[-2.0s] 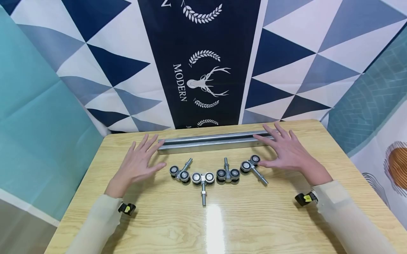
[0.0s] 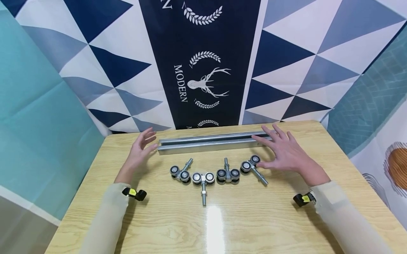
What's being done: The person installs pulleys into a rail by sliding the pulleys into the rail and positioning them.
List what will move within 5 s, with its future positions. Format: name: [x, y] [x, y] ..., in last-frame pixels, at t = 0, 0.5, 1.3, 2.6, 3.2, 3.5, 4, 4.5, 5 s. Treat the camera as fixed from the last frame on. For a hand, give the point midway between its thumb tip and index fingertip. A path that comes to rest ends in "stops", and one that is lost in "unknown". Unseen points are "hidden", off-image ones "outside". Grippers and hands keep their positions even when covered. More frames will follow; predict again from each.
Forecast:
left hand: [161, 136] [166, 140] [167, 142] stops

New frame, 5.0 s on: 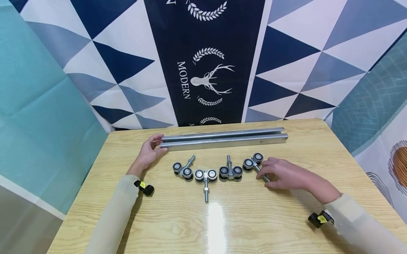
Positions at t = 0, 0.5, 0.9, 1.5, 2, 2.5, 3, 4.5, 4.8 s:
metal four-wheel pulley with bolt: [254, 164] [254, 163] [251, 161] [246, 158] [247, 158] [248, 158] [247, 158] [248, 157] [255, 153]
right hand: [268, 183] [268, 179] [265, 172] [258, 156] [252, 150] [250, 145] [249, 149] [255, 150] [261, 147]

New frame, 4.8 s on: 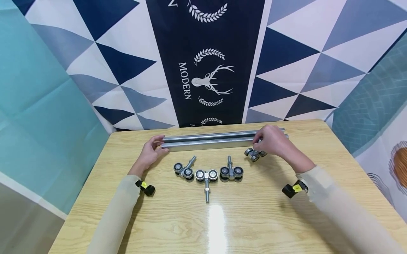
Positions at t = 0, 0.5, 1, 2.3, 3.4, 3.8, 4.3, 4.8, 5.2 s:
metal four-wheel pulley with bolt: [255, 153] [266, 145] [275, 139] [294, 129] [298, 130] [296, 133] stops
right hand: [261, 146] [273, 138] [281, 132] [301, 121] [306, 122] [303, 126] [302, 127] stops

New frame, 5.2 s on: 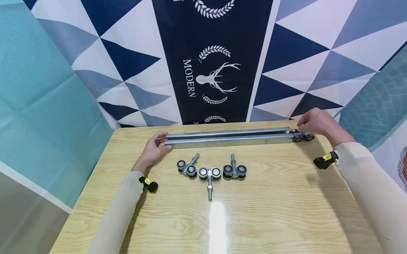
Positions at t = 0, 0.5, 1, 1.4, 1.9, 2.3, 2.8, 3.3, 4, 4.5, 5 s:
metal four-wheel pulley with bolt: [301, 135] [301, 135] [301, 136] [300, 135] [297, 134] [294, 134] [285, 133] [281, 131] [281, 131] [279, 130] [272, 131]
right hand: [306, 128] [307, 129] [307, 129] [306, 128] [302, 128] [297, 128] [289, 129] [285, 124] [289, 123] [287, 124] [280, 124]

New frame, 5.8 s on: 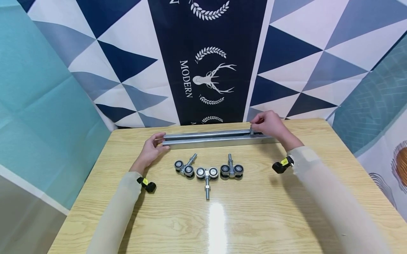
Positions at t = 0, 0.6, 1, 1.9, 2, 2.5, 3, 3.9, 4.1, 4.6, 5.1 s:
metal four-wheel pulley with bolt: [252, 132] [232, 133] [221, 134] [187, 137] [182, 138] [175, 140] [175, 138] [174, 135] stops
right hand: [259, 125] [238, 127] [225, 128] [189, 131] [184, 131] [176, 131] [176, 129] [187, 123] [193, 124] [204, 129] [217, 134]

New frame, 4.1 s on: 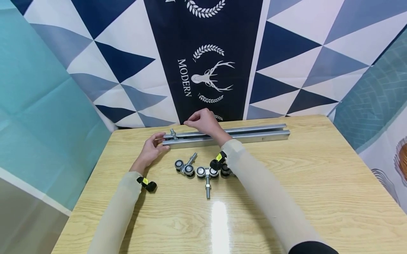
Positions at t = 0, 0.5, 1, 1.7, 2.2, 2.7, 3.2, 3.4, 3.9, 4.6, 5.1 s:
right hand: [192, 123] [204, 128] [217, 133] [228, 139] [232, 144] [233, 154] [232, 158] [231, 158] [232, 158] [233, 157] [234, 154]

